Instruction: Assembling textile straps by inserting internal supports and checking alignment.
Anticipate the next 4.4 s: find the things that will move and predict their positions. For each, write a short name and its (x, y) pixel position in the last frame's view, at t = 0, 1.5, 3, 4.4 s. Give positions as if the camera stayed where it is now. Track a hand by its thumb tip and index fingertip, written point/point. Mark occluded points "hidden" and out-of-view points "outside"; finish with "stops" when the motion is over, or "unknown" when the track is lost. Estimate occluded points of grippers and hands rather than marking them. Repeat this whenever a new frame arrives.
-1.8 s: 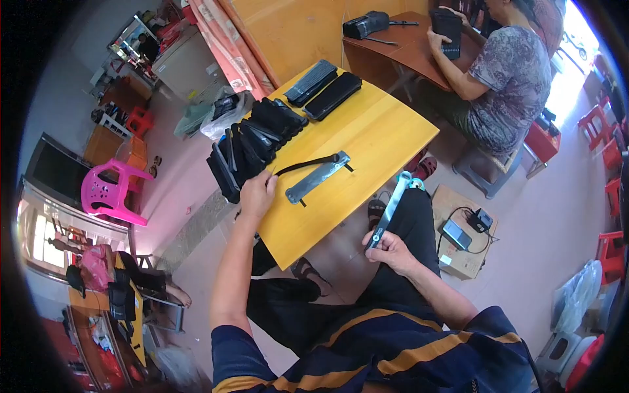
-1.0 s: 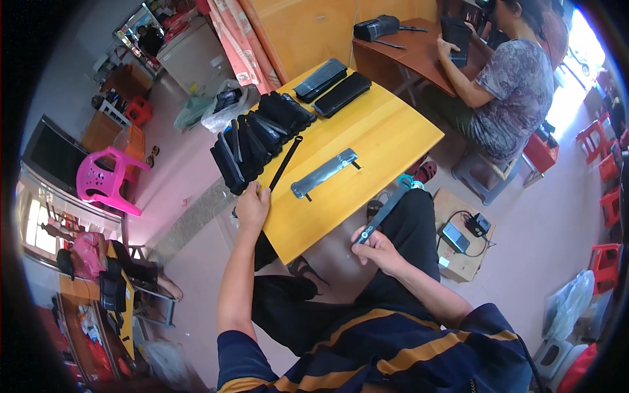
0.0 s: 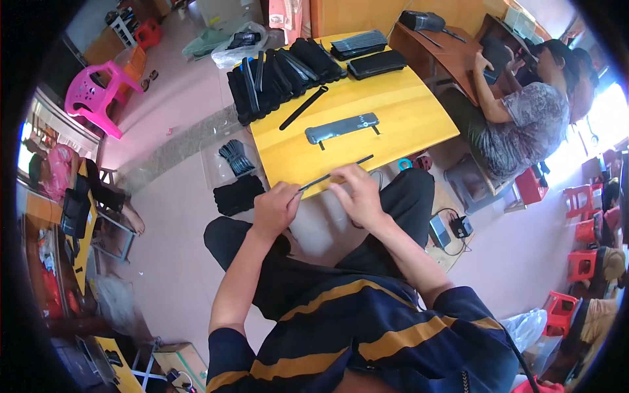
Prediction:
grey strap with white logo: (336, 173) (332, 167) (332, 166) (330, 161)
left hand: (300, 195)/(299, 189) (286, 203)/(291, 193) (289, 197)/(295, 191) (294, 198)/(303, 188)
right hand: (333, 181)/(338, 174) (311, 182)/(309, 178) (311, 184)/(310, 179) (312, 183)/(308, 173)

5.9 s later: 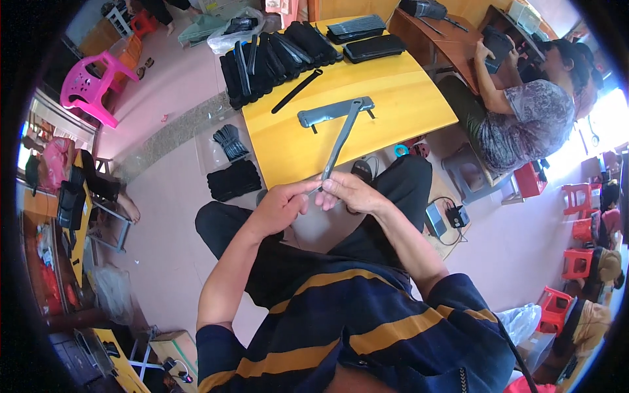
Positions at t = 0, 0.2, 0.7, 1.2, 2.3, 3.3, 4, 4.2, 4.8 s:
grey strap with white logo: (341, 140) (346, 143) (344, 147) (332, 146) (332, 143) (333, 143) (329, 147) (336, 134) (353, 139)
left hand: (304, 198)/(322, 181) (303, 198)/(320, 181) (302, 187)/(316, 174) (292, 173)/(306, 166) (290, 175)/(306, 166) (284, 171)/(304, 163) (289, 172)/(298, 164) (299, 180)/(311, 165) (307, 180)/(321, 163)
right hand: (324, 182)/(312, 188) (322, 183)/(311, 185) (318, 175)/(312, 182) (317, 162)/(317, 155) (318, 162)/(317, 158) (312, 164)/(310, 160) (312, 161)/(312, 153) (320, 164)/(319, 168) (330, 160)/(320, 171)

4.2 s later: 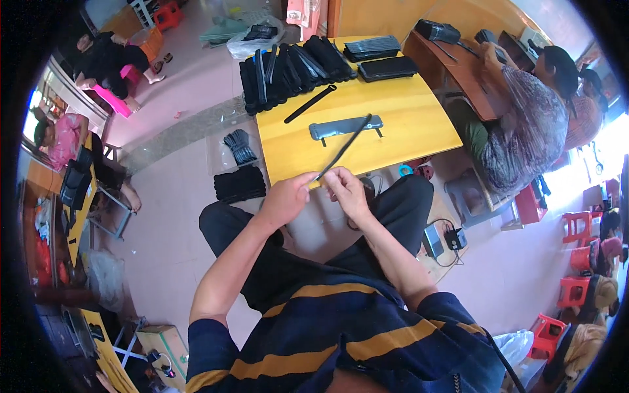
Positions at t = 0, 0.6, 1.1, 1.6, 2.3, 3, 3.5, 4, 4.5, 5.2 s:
grey strap with white logo: (344, 148) (360, 154) (360, 149) (360, 150) (360, 156) (367, 153) (365, 158) (358, 155) stops
left hand: (305, 188)/(317, 175) (312, 188)/(327, 174) (316, 193)/(333, 175) (314, 189)/(330, 176) (314, 191)/(329, 182) (314, 192)/(330, 179) (315, 188)/(328, 174) (307, 182)/(319, 175) stops
right hand: (326, 175)/(325, 179) (336, 172)/(326, 183) (335, 176)/(326, 182) (334, 179)/(326, 183) (333, 181)/(324, 183) (339, 177)/(331, 179) (335, 174)/(327, 181) (333, 171)/(337, 164) (329, 174)/(329, 171) (330, 173)/(328, 169)

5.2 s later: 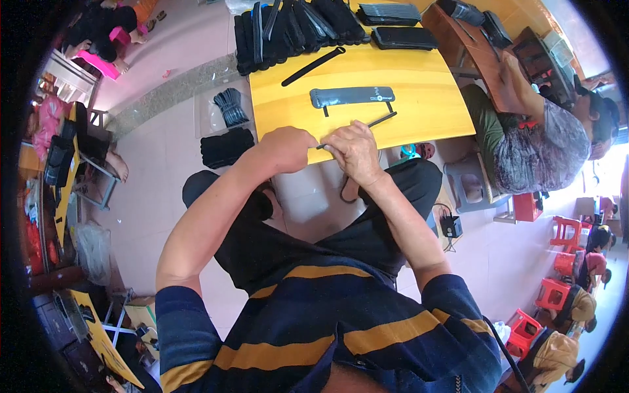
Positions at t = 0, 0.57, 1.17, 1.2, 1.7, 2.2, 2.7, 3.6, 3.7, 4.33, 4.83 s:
grey strap with white logo: (360, 131) (361, 132) (363, 135) (364, 135) (367, 132) (362, 138) (366, 139) (358, 111) (358, 113) (363, 122) (358, 123)
yellow-handled metal pick tool: hidden hidden (313, 150) (313, 150) hidden hidden hidden (321, 162) (320, 162) hidden hidden
left hand: (299, 150)/(313, 148) (299, 153)/(318, 145) (304, 153)/(315, 145) (304, 152)/(314, 144) (305, 154)/(311, 145) (304, 154)/(308, 148) (304, 156)/(317, 145) (316, 169)/(334, 159) (315, 169)/(332, 159) (328, 170)/(337, 159) (333, 174)/(332, 166)
right hand: (329, 147)/(328, 142) (328, 146)/(328, 141) (326, 150)/(328, 146) (326, 151)/(327, 147) (329, 149)/(326, 145) (323, 153)/(324, 150) (325, 152)/(327, 141) (334, 158)/(338, 161) (334, 160)/(338, 161) (340, 159)/(335, 165) (338, 169)/(332, 173)

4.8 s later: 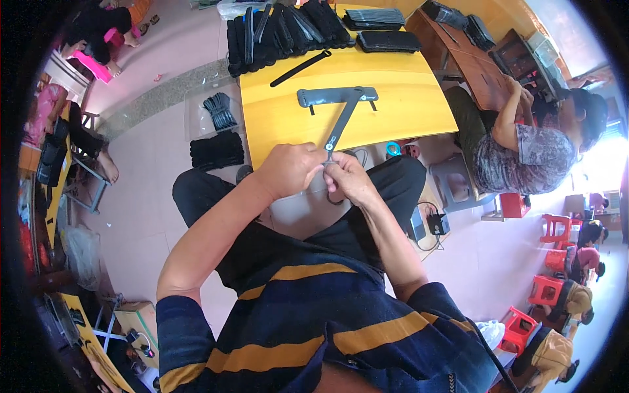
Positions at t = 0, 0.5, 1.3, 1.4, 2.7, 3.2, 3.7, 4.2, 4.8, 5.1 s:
grey strap with white logo: (343, 121) (324, 118) (292, 154) (292, 157) (356, 185) (360, 180) (358, 178) (342, 180) (327, 197) (341, 186)
yellow-handled metal pick tool: hidden hidden (322, 187) (322, 188) (344, 32) (393, 50) (367, 104) (332, 180) (316, 177) (309, 167)
left hand: (319, 169)/(318, 162) (321, 168)/(319, 165) (332, 201)/(315, 194) (332, 203)/(316, 195) (388, 29)/(371, 32) (430, 45)/(417, 51) (357, 64)/(343, 64) (338, 192)/(346, 175) (338, 184)/(340, 182) (309, 168)/(313, 162)
right hand: (324, 165)/(318, 169) (328, 169)/(320, 171) (335, 187)/(331, 207) (336, 189)/(332, 209) (394, 206)/(396, 221) (398, 202)/(400, 220) (396, 199)/(397, 217) (369, 183)/(374, 204) (340, 166)/(339, 164) (340, 157)/(332, 158)

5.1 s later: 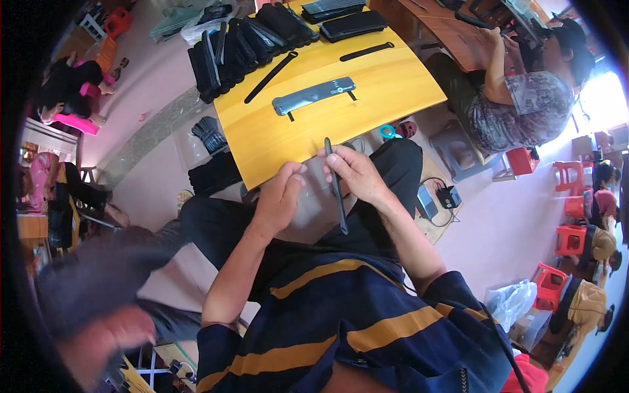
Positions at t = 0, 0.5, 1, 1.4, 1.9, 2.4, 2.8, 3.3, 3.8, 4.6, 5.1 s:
grey strap with white logo: (336, 187) (324, 153) (320, 139) (320, 137) (307, 145) stops
yellow-handled metal pick tool: (300, 176) (286, 162) (275, 157) (275, 157) (264, 147) (271, 158) (276, 155) (276, 156) (277, 156) hidden hidden
left hand: (300, 176)/(304, 169) (280, 169)/(277, 164) (269, 164)/(267, 161) (269, 164)/(266, 162) (270, 157)/(269, 164) (264, 167)/(263, 163) (265, 165)/(268, 161) stops
right hand: (329, 159)/(321, 160) (313, 155)/(316, 147) (296, 153)/(296, 149) (295, 153)/(294, 149) (291, 150)/(288, 144) (292, 153)/(290, 149) stops

